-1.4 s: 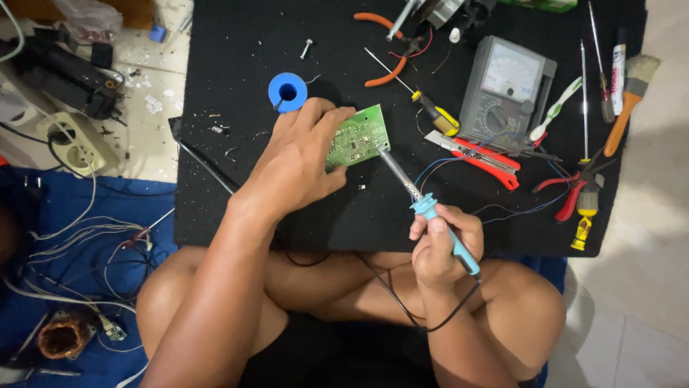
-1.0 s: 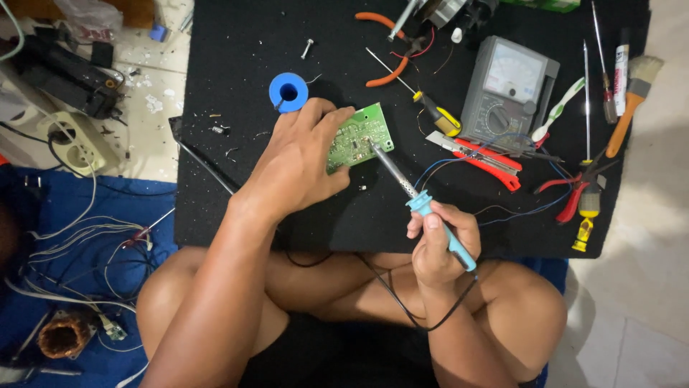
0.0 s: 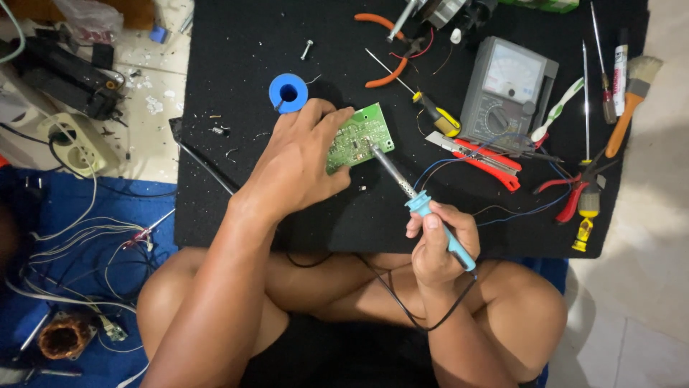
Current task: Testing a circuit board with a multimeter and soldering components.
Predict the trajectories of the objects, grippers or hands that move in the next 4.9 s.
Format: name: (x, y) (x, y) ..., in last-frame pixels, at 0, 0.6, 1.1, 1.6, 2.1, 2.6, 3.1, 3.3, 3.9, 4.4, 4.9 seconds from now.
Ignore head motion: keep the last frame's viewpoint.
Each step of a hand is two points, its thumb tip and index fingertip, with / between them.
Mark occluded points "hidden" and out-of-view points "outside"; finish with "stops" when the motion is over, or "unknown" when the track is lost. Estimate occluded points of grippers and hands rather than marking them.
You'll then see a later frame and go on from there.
light blue soldering iron: (419, 203) (418, 202) (419, 203) (414, 204) (414, 203) (422, 202) (419, 204) (418, 204) (430, 204) (525, 262) (432, 220)
right hand: (432, 215)/(430, 206) (432, 214)/(430, 206) (434, 215)/(430, 207) (429, 215)/(426, 208) (428, 215)/(425, 206) (436, 214)/(434, 207) (434, 215)/(431, 208) (431, 216)/(428, 208) (445, 215)/(444, 209) (547, 307)/(549, 295) (445, 228)/(446, 228)

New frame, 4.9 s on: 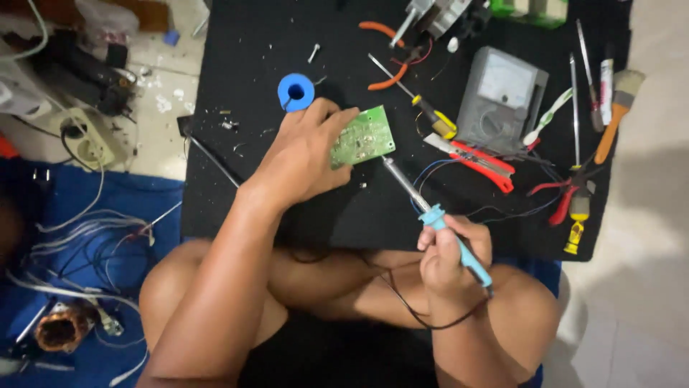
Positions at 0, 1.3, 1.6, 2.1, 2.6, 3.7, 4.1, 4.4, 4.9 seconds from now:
light blue soldering iron: (434, 218) (421, 212) (421, 212) (434, 211) (422, 212) stops
right hand: (446, 226)/(446, 226) (437, 220)/(435, 214) (436, 220)/(434, 215) (452, 221)/(450, 216) (438, 221)/(436, 216) stops

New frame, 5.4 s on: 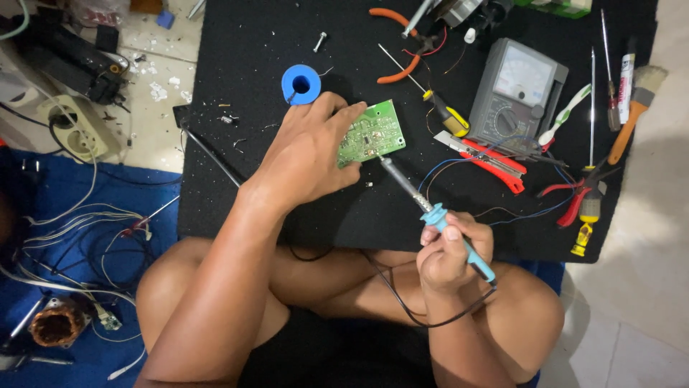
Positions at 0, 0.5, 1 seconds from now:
light blue soldering iron: (435, 216) (452, 214) (466, 212)
left hand: (351, 170)/(359, 109) (361, 165)/(361, 104) (366, 154)/(365, 101)
right hand: (453, 226)/(450, 222) (475, 226)/(469, 219) (499, 226)/(487, 218)

